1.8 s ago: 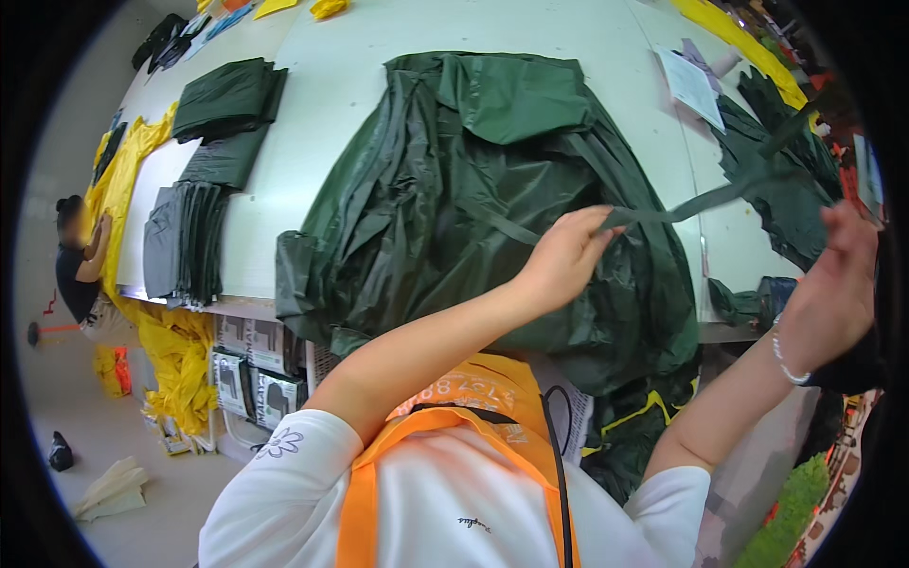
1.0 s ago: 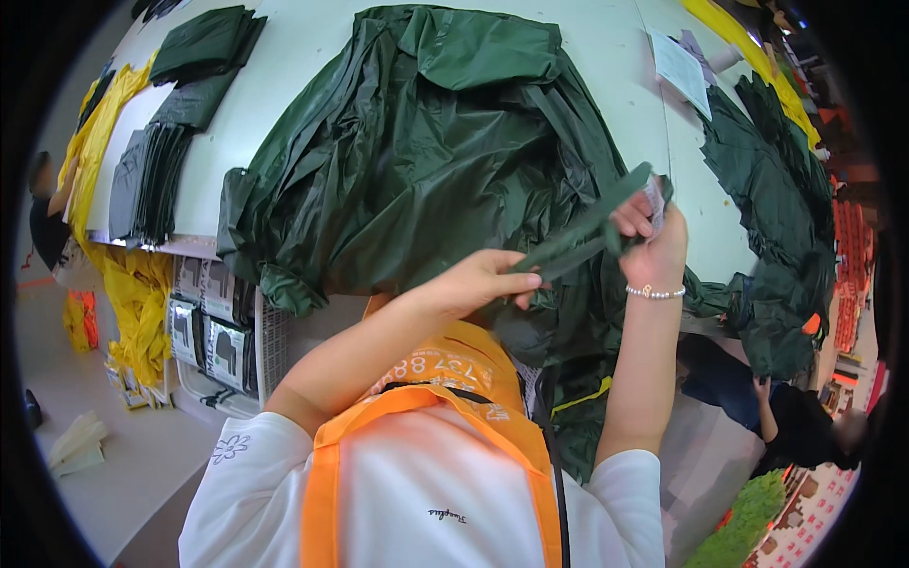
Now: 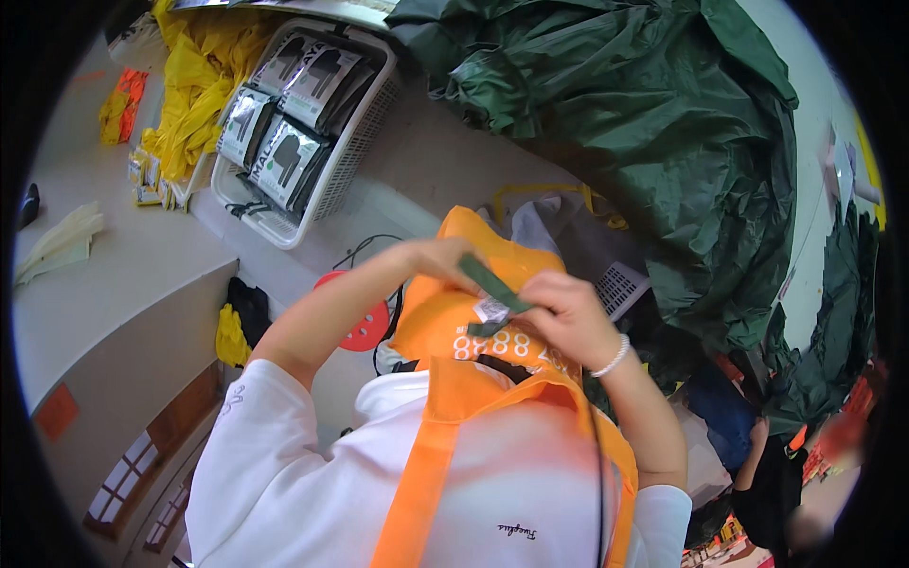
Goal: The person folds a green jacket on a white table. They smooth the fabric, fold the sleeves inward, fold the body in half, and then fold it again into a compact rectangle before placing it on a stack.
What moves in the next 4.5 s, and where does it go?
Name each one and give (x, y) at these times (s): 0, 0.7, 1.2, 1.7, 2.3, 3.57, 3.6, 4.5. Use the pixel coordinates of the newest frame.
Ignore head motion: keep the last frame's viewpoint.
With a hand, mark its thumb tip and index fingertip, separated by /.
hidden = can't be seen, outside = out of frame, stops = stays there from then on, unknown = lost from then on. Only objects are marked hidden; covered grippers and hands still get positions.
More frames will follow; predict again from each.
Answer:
dark green hooded jacket: (639, 128) (639, 128) (639, 128) (668, 95) (612, 117) (669, 66) (670, 66) (669, 56)
small pink thread snips: (784, 278) (784, 278) (784, 278) (784, 278) (784, 278) (794, 134) (790, 137) hidden
left hand: (477, 285)/(486, 281) (493, 251)/(494, 246) (493, 242)/(488, 234) (616, 85)/(634, 39) (480, 54)/(489, 24) outside/(697, 2) (695, 1)/(688, 1) (757, 24)/(746, 16)
right hand: (518, 317)/(521, 310) (452, 248)/(450, 244) (444, 269)/(448, 251) (743, 195)/(765, 181) (762, 239)/(759, 236) (772, 108)/(771, 116) (775, 116)/(773, 124) (671, 45)/(661, 51)

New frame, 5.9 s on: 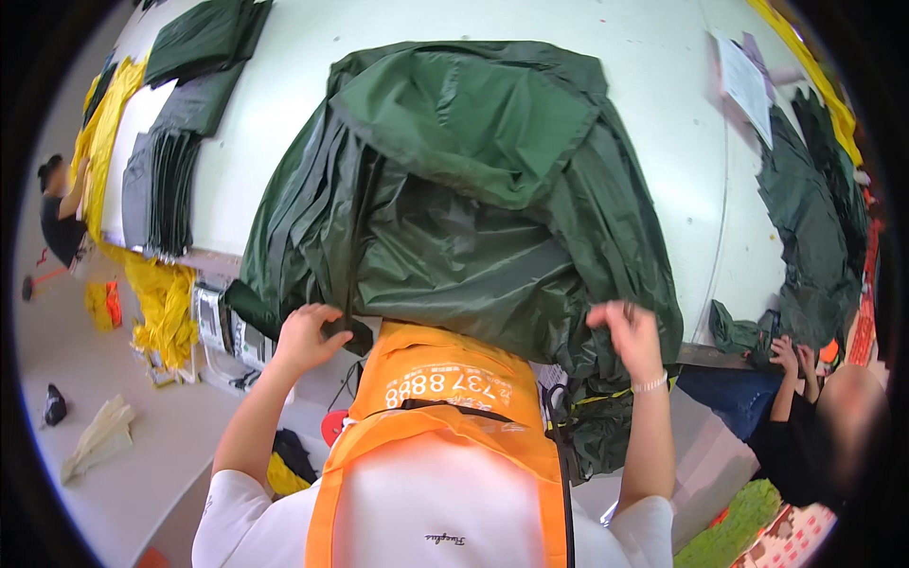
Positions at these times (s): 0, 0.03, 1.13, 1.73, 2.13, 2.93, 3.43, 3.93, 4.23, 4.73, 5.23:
dark green hooded jacket: (462, 213) (466, 211) (513, 147) (511, 143) (472, 145) (438, 166) (421, 150) (421, 132) (454, 170) (451, 183) (445, 196)
small pink thread snips: (629, 311) (633, 289) (603, 82) (596, 72) (628, 110) (446, 122) (448, 52) (473, 22) (675, 176) (669, 208) (669, 208)
left hand: (345, 333)/(339, 314) (353, 325)/(346, 305) (575, 81)/(569, 83) (579, 79)/(575, 83) (368, 56)/(358, 53) (373, 75)/(385, 80) (398, 73)/(399, 64) (358, 57)/(357, 46) (330, 167)/(334, 164) (432, 203)/(437, 198) (379, 162)/(356, 113)
right hand: (600, 310)/(593, 307) (610, 285)/(600, 283) (592, 98)/(604, 94) (588, 89)/(597, 87) (609, 119)/(616, 124) (424, 142)/(424, 134) (425, 64)/(427, 55) (460, 30)/(465, 29) (666, 181)/(679, 176) (430, 191)/(435, 212) (577, 200)/(564, 174)

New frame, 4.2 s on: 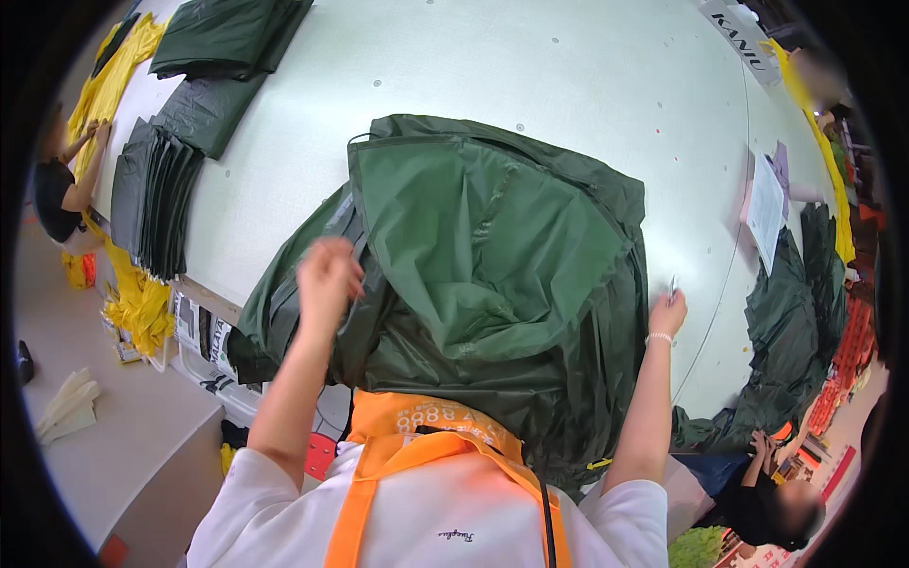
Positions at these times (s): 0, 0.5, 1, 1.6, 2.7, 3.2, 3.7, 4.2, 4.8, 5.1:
dark green hooded jacket: (476, 284) (472, 301) (462, 307) (466, 309) (469, 292) (456, 285) (473, 285) (468, 296) stops
small pink thread snips: (672, 291) (659, 330) stops
left hand: (348, 254)/(353, 250) (461, 349)/(465, 341) (410, 284)/(395, 232) (449, 290)/(440, 272) (448, 268)/(450, 224) (358, 236)/(334, 223) (511, 268)/(526, 246) (513, 263)/(515, 249) (481, 298)/(486, 281) (484, 265)/(483, 243)
right hand: (663, 294)/(675, 289) (455, 319)/(453, 331) (583, 333)/(578, 310) (605, 272)/(610, 285) (468, 333)/(481, 295) (562, 268)/(585, 244) (511, 294)/(501, 280) (496, 322)/(497, 298) (512, 283)/(520, 267) (500, 259)/(497, 253)

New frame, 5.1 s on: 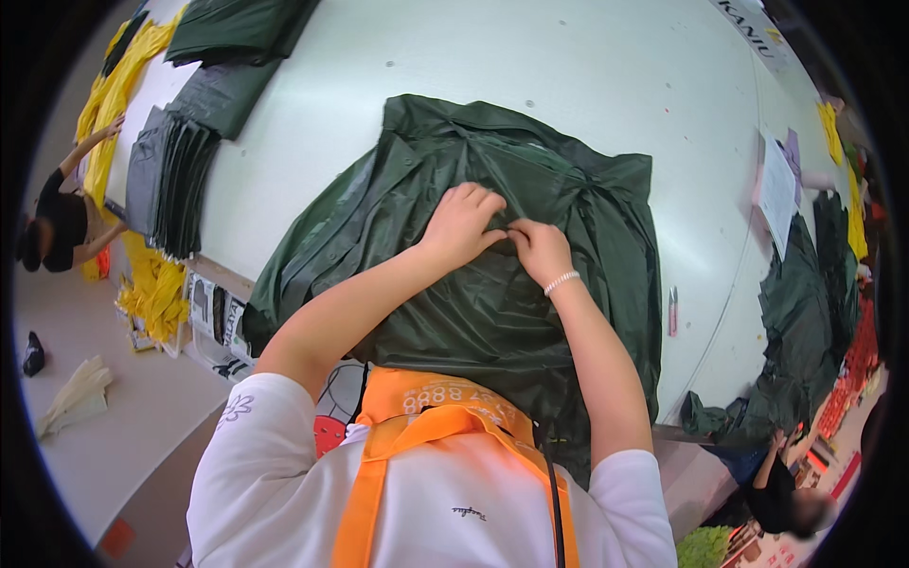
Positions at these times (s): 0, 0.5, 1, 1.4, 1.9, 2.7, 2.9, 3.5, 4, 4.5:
dark green hooded jacket: (476, 270) (488, 264) (480, 259) (480, 260) (485, 263) (483, 255) (482, 251) (492, 242) (494, 251) (500, 246)
left hand: (498, 239)/(497, 216) (490, 250)/(504, 234) (493, 249)/(506, 236) (499, 232)/(504, 217) (504, 221)/(514, 200) (517, 146)/(511, 129) (507, 109)/(512, 103) (548, 159)/(565, 131) (586, 168)/(584, 151) (593, 155)/(585, 155)
right hand: (513, 233)/(511, 228) (583, 183)/(582, 172) (528, 184)/(514, 177) (522, 244)/(517, 210) (527, 206)/(532, 191) (535, 179)/(535, 171) (537, 176)/(533, 170) (570, 140)/(571, 127) (600, 168)/(610, 157) (607, 164)/(612, 156)

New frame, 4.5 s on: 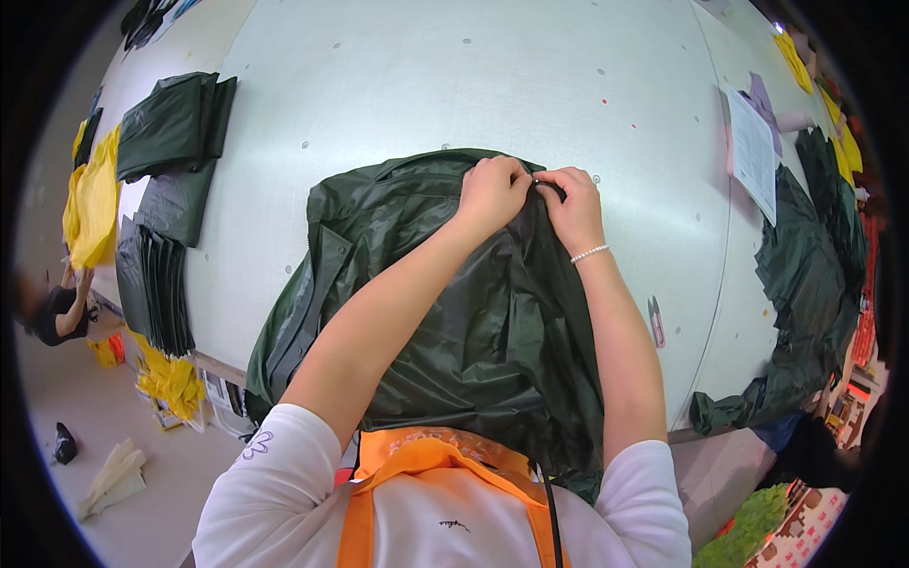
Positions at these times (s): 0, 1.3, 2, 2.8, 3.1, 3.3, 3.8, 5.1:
dark green hooded jacket: (447, 305) (460, 307) (451, 322) (385, 415) (376, 407) (372, 406) (363, 407) (383, 410)
small pink thread snips: (656, 322) (656, 322) (665, 309) (294, 351) (318, 331) (305, 357) (261, 346) (312, 327)
left hand: (526, 182)/(519, 183) (375, 183)/(368, 183) (327, 259)/(325, 243) (313, 336)/(315, 315) (291, 311)/(297, 298) (283, 304)/(291, 293) (284, 309)/(291, 295) (323, 340)/(313, 355)
right hand: (542, 188)/(545, 178) (567, 186)/(571, 186) (659, 315)/(666, 314) (318, 304)/(325, 300) (345, 282)/(354, 274) (340, 310)/(351, 294) (305, 305)/(312, 288) (340, 314)/(356, 281)

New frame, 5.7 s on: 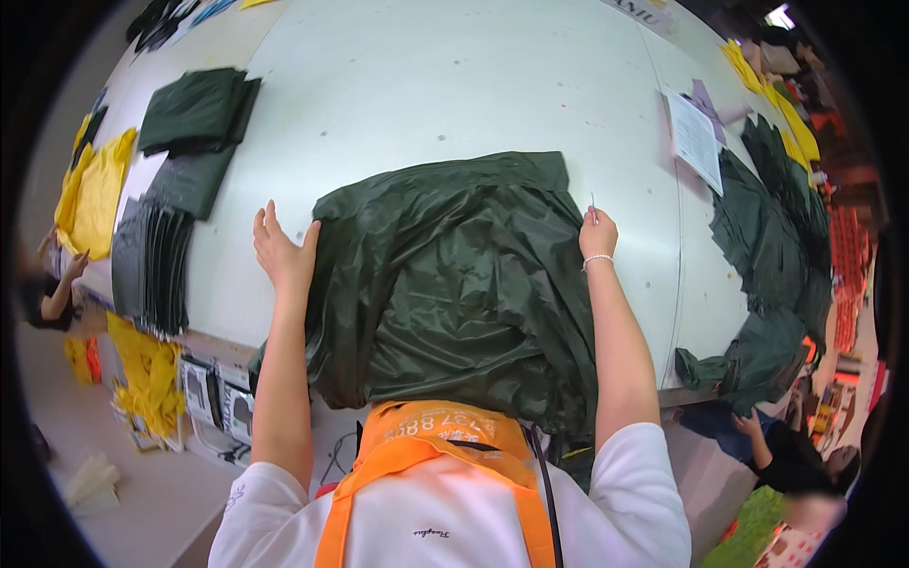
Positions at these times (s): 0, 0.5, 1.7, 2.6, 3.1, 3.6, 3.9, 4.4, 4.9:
dark green hooded jacket: (454, 284) (488, 273) (493, 273) (494, 379) (464, 560) (480, 567) (493, 563) (442, 539) (450, 259)
small pink thread snips: (594, 212) (589, 199) (659, 249) (669, 272) stops
left hand: (316, 223)/(276, 202) (540, 185)/(548, 141) (480, 261)/(474, 221) (531, 431)/(536, 410) outside outside (429, 554)/(409, 541) unknown
right hand: (581, 209)/(582, 206) (570, 210)/(569, 204) (650, 250)/(658, 250) (554, 341)/(548, 322) (436, 489)/(425, 474) (596, 526)/(598, 524) (601, 559)/(607, 558) unknown

